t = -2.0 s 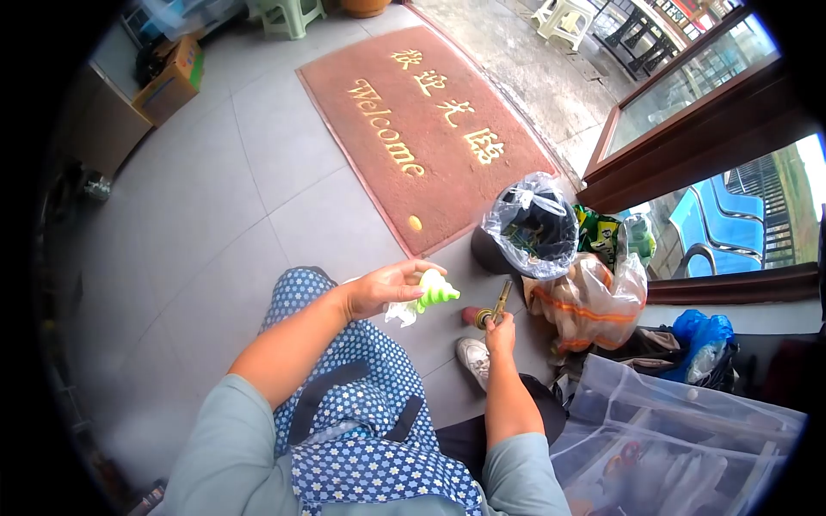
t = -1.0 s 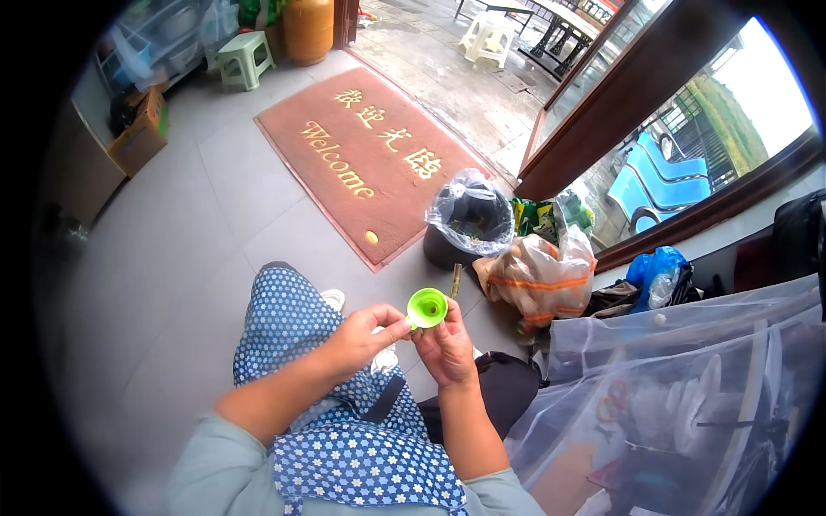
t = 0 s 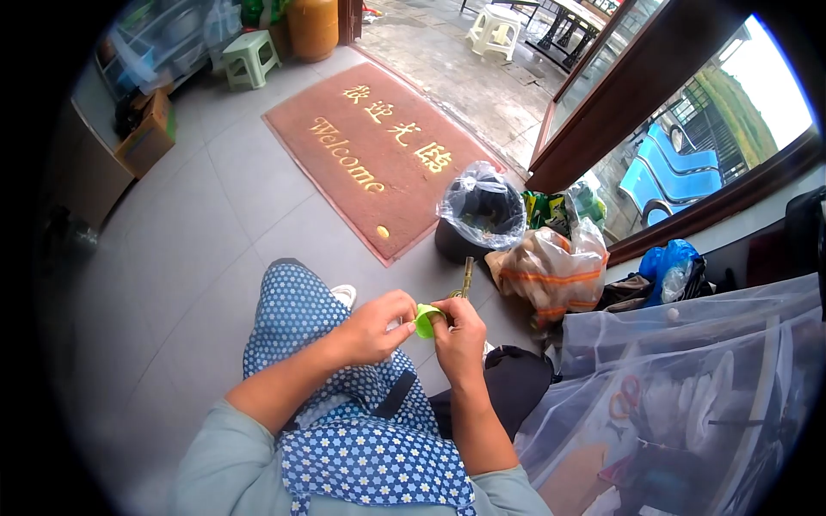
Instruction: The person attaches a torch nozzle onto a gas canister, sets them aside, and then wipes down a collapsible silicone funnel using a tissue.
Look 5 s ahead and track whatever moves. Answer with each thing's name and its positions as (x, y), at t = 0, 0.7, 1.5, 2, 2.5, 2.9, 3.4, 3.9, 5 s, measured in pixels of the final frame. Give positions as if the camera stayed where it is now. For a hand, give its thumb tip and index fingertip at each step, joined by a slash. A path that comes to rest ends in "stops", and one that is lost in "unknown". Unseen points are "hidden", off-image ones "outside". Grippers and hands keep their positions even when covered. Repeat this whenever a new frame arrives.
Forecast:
green collapsible silicone funnel: (427, 320) (419, 300) (439, 302) (437, 321) (459, 321) (504, 303) (463, 296) (459, 299) (442, 297)
white tissue: (385, 327) (386, 333) (386, 318) (386, 307) (385, 273) (386, 276) (415, 283) (413, 293) (415, 279)
left hand: (412, 327)/(407, 324) (403, 312)/(400, 312) (414, 325)/(410, 307) (413, 311)/(412, 288) (386, 274)/(397, 264) (398, 273)/(397, 267) (419, 289)/(426, 276) (410, 286)/(421, 280) (410, 282)/(414, 268)
right hand: (436, 313)/(438, 308) (428, 310)/(437, 299) (435, 314)/(450, 289) (433, 330)/(439, 297) (466, 315)/(462, 304) (515, 300)/(513, 295) (450, 301)/(469, 285) (442, 303)/(461, 285) (428, 306)/(439, 284)

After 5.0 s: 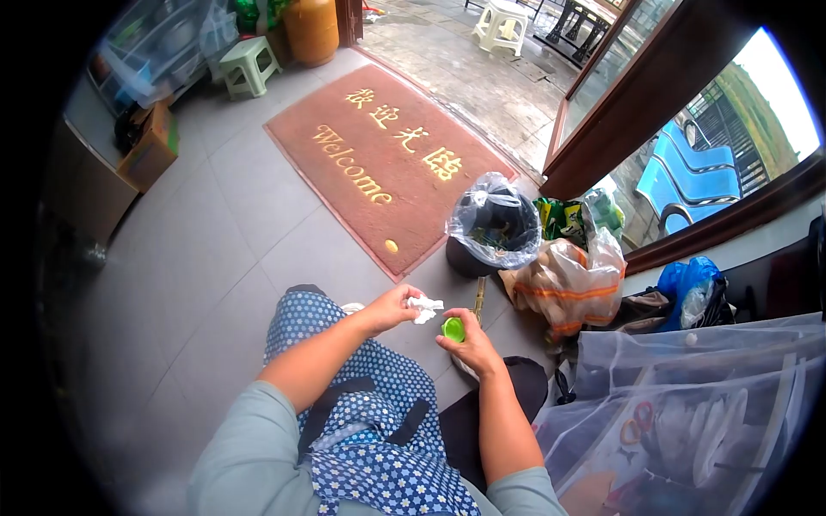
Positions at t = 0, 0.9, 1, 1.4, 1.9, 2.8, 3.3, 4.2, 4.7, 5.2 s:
green collapsible silicone funnel: (453, 329) (454, 328) (455, 325) (441, 324) (438, 319) (433, 316) (438, 320) (444, 320) (442, 333) (433, 318)
white tissue: (425, 308) (425, 303) (433, 305) (437, 313) (445, 306) (445, 310) (465, 319) (476, 327) (473, 340) (454, 349)
left hand: (419, 313)/(423, 297) (419, 311)/(418, 296) (425, 312)/(424, 302) (433, 316)/(435, 318) (431, 311)/(432, 313) (429, 308)/(434, 315) (434, 312)/(438, 317) (441, 330)/(444, 323) (436, 341)/(441, 335) (425, 321)/(429, 313)
right hand: (438, 339)/(450, 314) (436, 337)/(462, 315) (436, 335)/(461, 311) (451, 319)/(454, 314) (462, 315)/(457, 311) (444, 323)/(445, 313) (469, 316)/(472, 309) (482, 323)/(484, 316) (481, 337)/(476, 331) (465, 341)/(467, 340)

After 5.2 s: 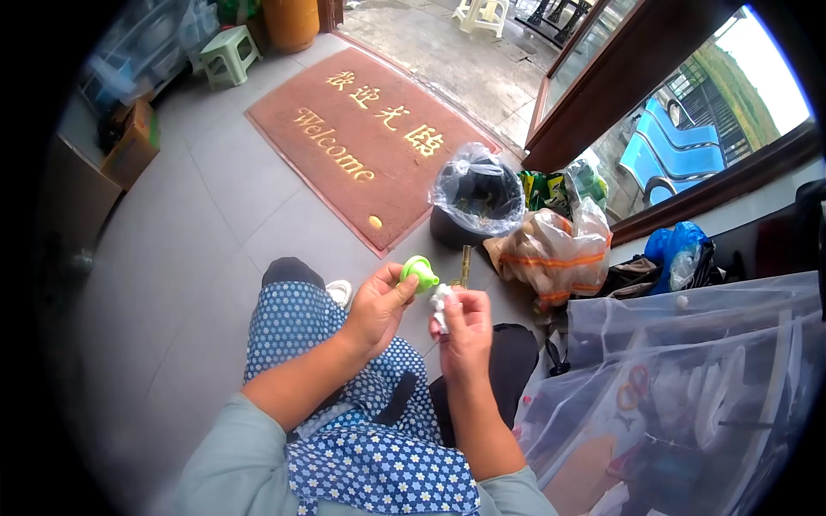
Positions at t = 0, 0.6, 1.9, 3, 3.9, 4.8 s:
green collapsible silicone funnel: (418, 273) (425, 283) (442, 311) (437, 317) (441, 329) (433, 323)
white tissue: (441, 306) (455, 301) (472, 323) (467, 332) (462, 326) (438, 307)
left hand: (410, 277)/(414, 270) (405, 276)/(420, 274) (430, 311)/(439, 304) (425, 307)/(438, 306) (426, 328)/(437, 325) (428, 324)/(437, 320)
right hand: (451, 296)/(454, 296) (449, 306)/(456, 297) (470, 317)/(477, 308) (454, 318)/(456, 308) (455, 327)/(465, 320) (446, 321)/(444, 311)

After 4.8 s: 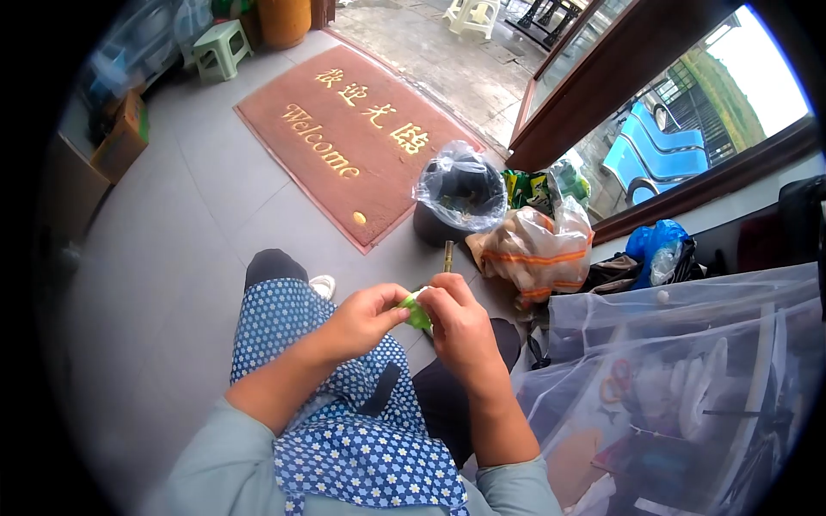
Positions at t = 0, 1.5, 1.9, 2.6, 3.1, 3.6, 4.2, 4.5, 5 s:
green collapsible silicone funnel: (416, 311) (416, 170) (417, 186) (407, 189) (408, 185) (413, 187) (415, 187) (419, 187) (416, 196)
white tissue: (421, 294) (451, 187) (447, 199) (423, 189) (417, 209) (428, 193) (422, 213) (421, 212) (421, 185)
left hand: (411, 311)/(420, 308) (403, 169)/(411, 165) (406, 180)/(412, 182) (408, 189)/(408, 192) (410, 189)/(408, 188) (413, 191)/(413, 188) (414, 196)/(415, 189) (414, 193)/(416, 191) (414, 205)/(418, 202)
right hand: (429, 308)/(427, 297) (457, 184)/(463, 181) (450, 200)/(453, 195) (417, 199)/(423, 190) (420, 198)/(427, 190) (432, 195)/(436, 188) (423, 197)/(428, 193) (427, 204)/(431, 197) (427, 201)/(424, 191)

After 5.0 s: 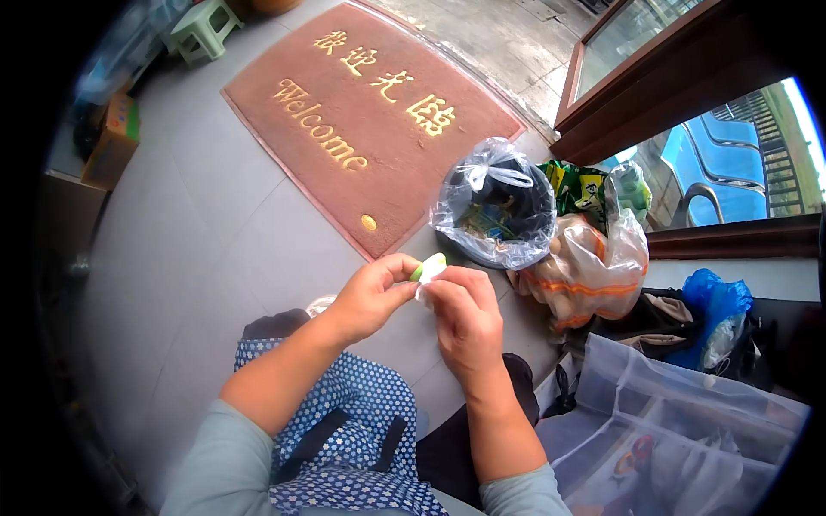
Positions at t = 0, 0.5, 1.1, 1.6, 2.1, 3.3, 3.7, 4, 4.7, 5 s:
green collapsible silicone funnel: (426, 270) (417, 279) (425, 282) (420, 266) (428, 279) (415, 269) (414, 267) (411, 266) (405, 262) (413, 274)
white tissue: (431, 271) (447, 266) (441, 314) (436, 307) (446, 304) (437, 269) (433, 269) (429, 276) (430, 308) (409, 343)
left hand: (422, 288)/(430, 278) (426, 294)/(432, 281) (418, 289)/(425, 277) (407, 272)/(415, 259) (417, 286)/(423, 275) (410, 275)/(413, 265) (410, 278)/(413, 268) (408, 274)/(409, 263) (397, 271)/(399, 258) (401, 284)/(401, 272)
right hand: (440, 295)/(435, 286) (435, 287)/(437, 278) (451, 298)/(448, 287) (442, 302)/(440, 292) (455, 294)/(452, 283) (456, 301)/(444, 291) (446, 305)/(433, 294) (451, 311)/(443, 293) (433, 317)/(432, 301) (421, 312)/(424, 304)

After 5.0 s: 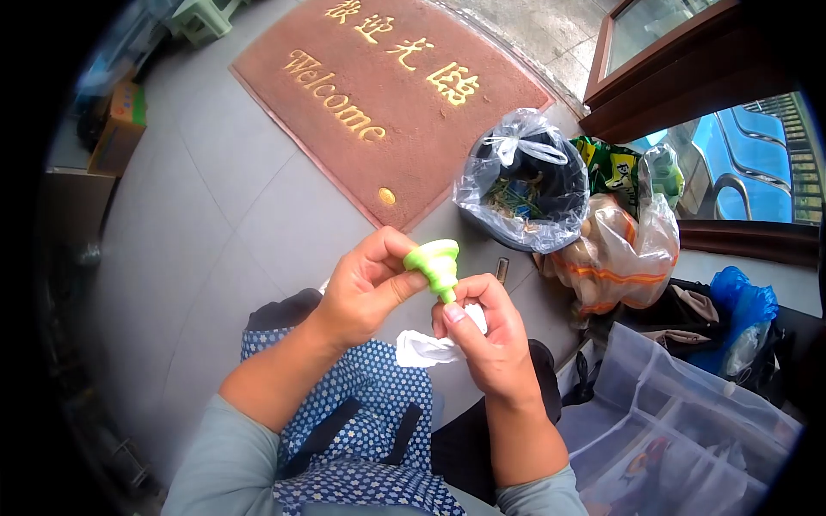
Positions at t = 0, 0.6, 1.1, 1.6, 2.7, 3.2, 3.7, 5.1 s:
white tissue: (430, 346) (438, 350) (439, 353) (441, 351) (435, 318) (442, 327) (443, 337) (447, 330)
right hand: (444, 311)/(448, 300) (453, 307)/(453, 306) (459, 305)/(446, 303) (454, 310)/(451, 304) (448, 286)/(454, 292) (472, 276)/(464, 274) (459, 291)/(464, 279) (450, 297)/(468, 283)

